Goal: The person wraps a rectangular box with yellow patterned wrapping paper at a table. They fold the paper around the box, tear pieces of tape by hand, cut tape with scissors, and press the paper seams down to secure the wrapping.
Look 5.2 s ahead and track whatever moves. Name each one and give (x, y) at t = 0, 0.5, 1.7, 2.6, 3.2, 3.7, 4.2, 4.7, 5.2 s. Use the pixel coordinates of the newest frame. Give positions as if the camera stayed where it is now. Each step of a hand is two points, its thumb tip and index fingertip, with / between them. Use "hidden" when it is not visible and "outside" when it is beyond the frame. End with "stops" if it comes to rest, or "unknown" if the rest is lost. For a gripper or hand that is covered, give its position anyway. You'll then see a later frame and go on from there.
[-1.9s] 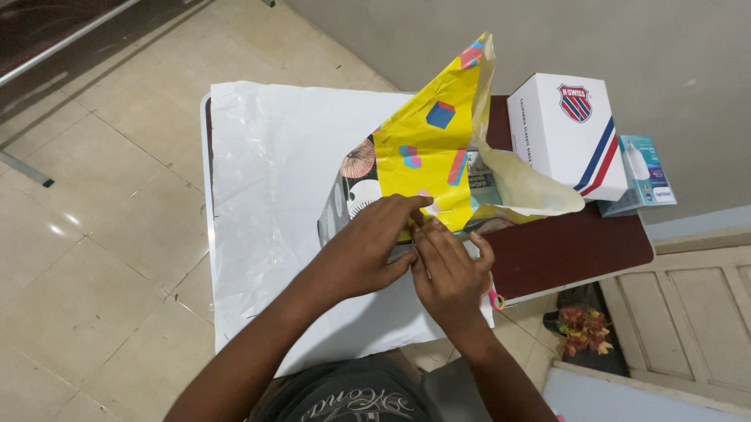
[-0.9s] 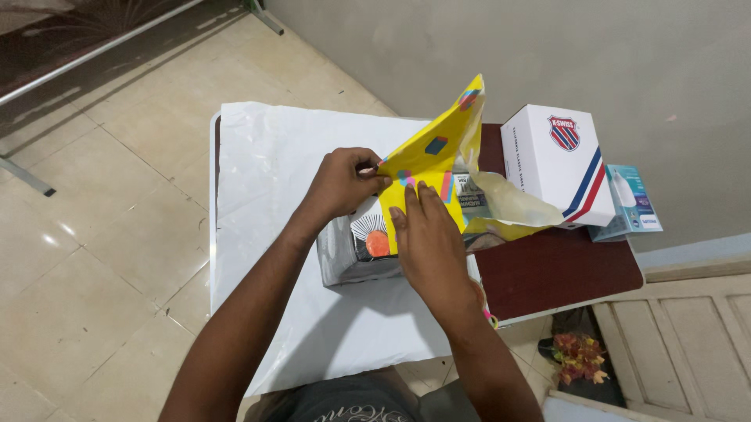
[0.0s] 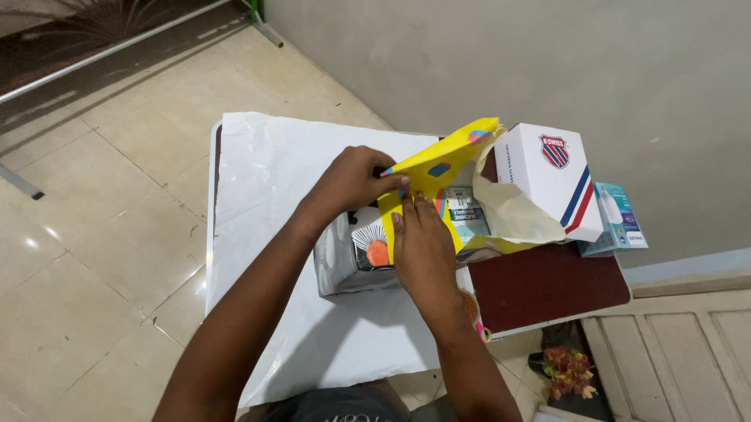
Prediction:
left hand: (401, 183)/(387, 182) (438, 172)/(422, 157) (476, 134)/(464, 124) (477, 129)/(476, 117) (481, 133)/(479, 119) (479, 134)/(477, 122) (480, 123)/(478, 118) (450, 157)/(440, 144) (430, 185)/(416, 151)
right hand: (396, 217)/(409, 198) (394, 218)/(405, 200) (389, 217)/(403, 199) (407, 218)/(421, 198) (485, 148)/(486, 115) (501, 123)/(499, 126) (424, 282)/(427, 250) (388, 254)/(397, 223) (392, 250)/(397, 223)

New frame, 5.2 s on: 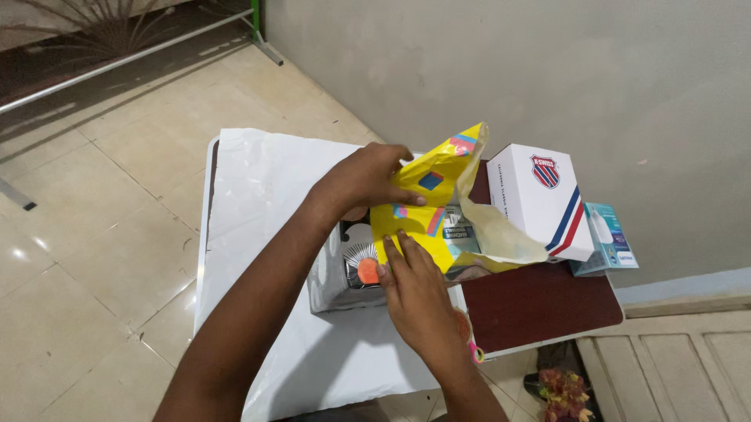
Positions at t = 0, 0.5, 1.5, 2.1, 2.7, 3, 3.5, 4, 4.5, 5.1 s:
left hand: (422, 203)/(408, 169) (379, 210)/(354, 210) (380, 197)/(376, 206) (399, 182)/(395, 181) (451, 164)/(445, 159) (456, 154)/(451, 152) (456, 150)/(449, 152) (378, 187)/(373, 173) (377, 287)/(371, 252) (373, 300)/(373, 259)
right hand: (383, 266)/(389, 240) (392, 255)/(396, 227) (385, 238)/(394, 212) (383, 238)/(393, 212) (381, 244)/(389, 224) (380, 241)/(391, 216) (379, 240)/(389, 216) (384, 236)/(392, 209) (413, 277)/(412, 262) (443, 336)/(449, 330)

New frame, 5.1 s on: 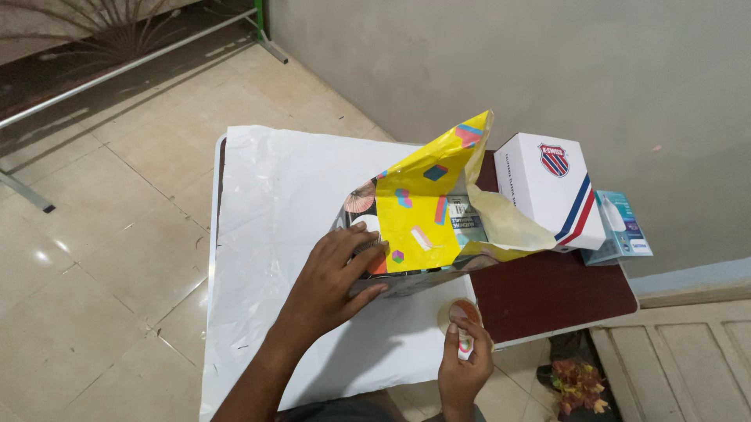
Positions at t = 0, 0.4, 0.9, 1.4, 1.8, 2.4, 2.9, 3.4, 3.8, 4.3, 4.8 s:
roll of clear tape: (460, 316) (460, 316) (460, 316) (460, 316) (461, 309) (404, 350) (387, 372) (379, 378) (375, 374) (368, 369) (366, 371)
left hand: (382, 291)/(380, 251) outside/(441, 418) unknown
right hand: (453, 327)/(458, 321) (457, 334)/(461, 330) (453, 332)/(457, 328) (453, 328)/(462, 318) (440, 328)/(450, 321) (402, 399)/(402, 388) (394, 385)/(394, 353) (392, 385)/(392, 379) (389, 372)/(388, 368) (374, 360)/(377, 356) (373, 353)/(376, 351)

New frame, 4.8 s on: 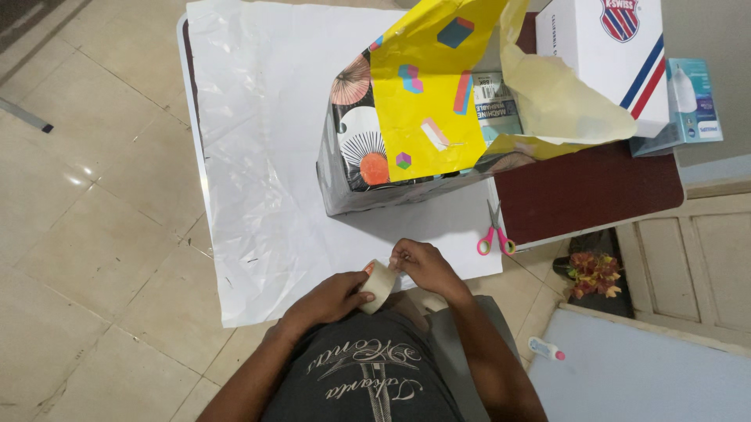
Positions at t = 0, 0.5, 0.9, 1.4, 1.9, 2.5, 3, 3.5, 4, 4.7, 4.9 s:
pink-handled scissors: (495, 232) (495, 232) (495, 232) (495, 232) (495, 232) (495, 232) (495, 232) (495, 232) (494, 231) (495, 232) (474, 273)
left hand: (379, 294)/(376, 279) (378, 294)/(375, 283) (380, 292)/(374, 285) (381, 290)/(373, 283) (380, 305)/(370, 256) (375, 317)/(402, 245) (375, 317)/(399, 241) (370, 316)/(395, 243) stops
right hand: (389, 259)/(392, 257) (383, 248)/(383, 250) (381, 245)/(380, 246) (378, 239)/(377, 242) (380, 243)/(378, 242) (379, 246)/(374, 241) (376, 243)/(374, 244) (395, 240)/(388, 241) (483, 233)/(505, 217) (478, 236)/(496, 222) (448, 285)/(451, 260)

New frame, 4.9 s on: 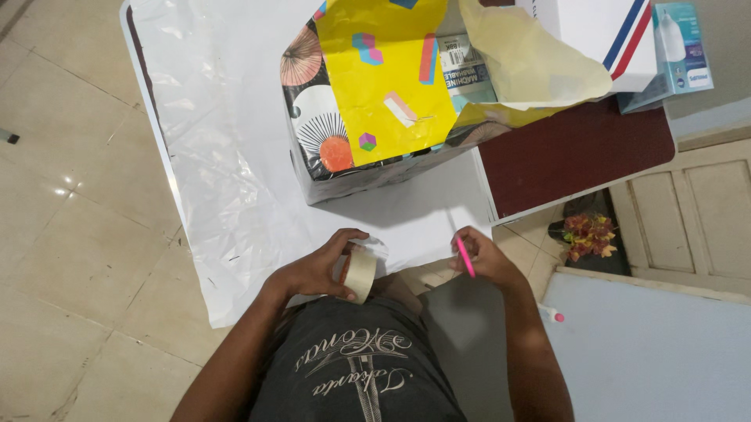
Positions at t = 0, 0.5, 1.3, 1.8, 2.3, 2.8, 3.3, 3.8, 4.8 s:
pink-handled scissors: (462, 250) (406, 271) (400, 267) (400, 266) (402, 266) (402, 266) (401, 265) (400, 264) (392, 259)
right hand: (439, 263)/(441, 237) (398, 305)/(394, 287) (393, 301)/(394, 283) (392, 300)/(392, 282) (394, 300)/(394, 283) (393, 300)/(390, 280) (391, 297)/(389, 284) (392, 295)/(392, 282) (384, 292)/(387, 278)

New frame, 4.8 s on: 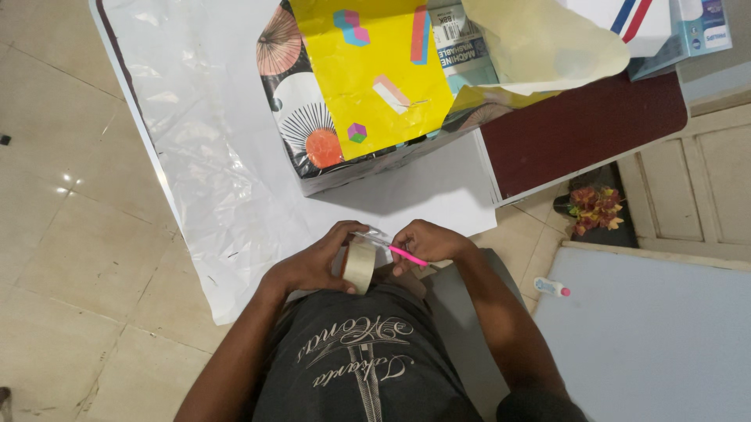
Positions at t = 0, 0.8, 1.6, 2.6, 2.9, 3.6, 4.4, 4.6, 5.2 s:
roll of clear tape: (359, 266) (359, 265) (358, 265) (357, 262) (358, 260) (454, 200) (503, 166) stops
pink-handled scissors: (393, 249) (393, 248) (452, 216) (460, 201) stops
cut piece of clear tape: hidden hidden (368, 219) (354, 214) (349, 212) (340, 219) (362, 236) (380, 245) (403, 268)
left hand: (362, 297)/(378, 220) (362, 297)/(377, 218) (359, 293)/(364, 211) (362, 288)/(350, 205) (366, 285)/(345, 202) (362, 284)/(331, 211) (365, 299)/(353, 237) (378, 319)/(367, 248) (385, 350)/(388, 282)
right hand: (388, 280)/(390, 265) (389, 277)/(387, 263) (438, 245)/(451, 217) (449, 222)/(467, 194) (381, 277)/(378, 257) (443, 220)/(450, 211) (480, 177)/(496, 169) (454, 213)/(451, 196) (421, 276)/(417, 266)

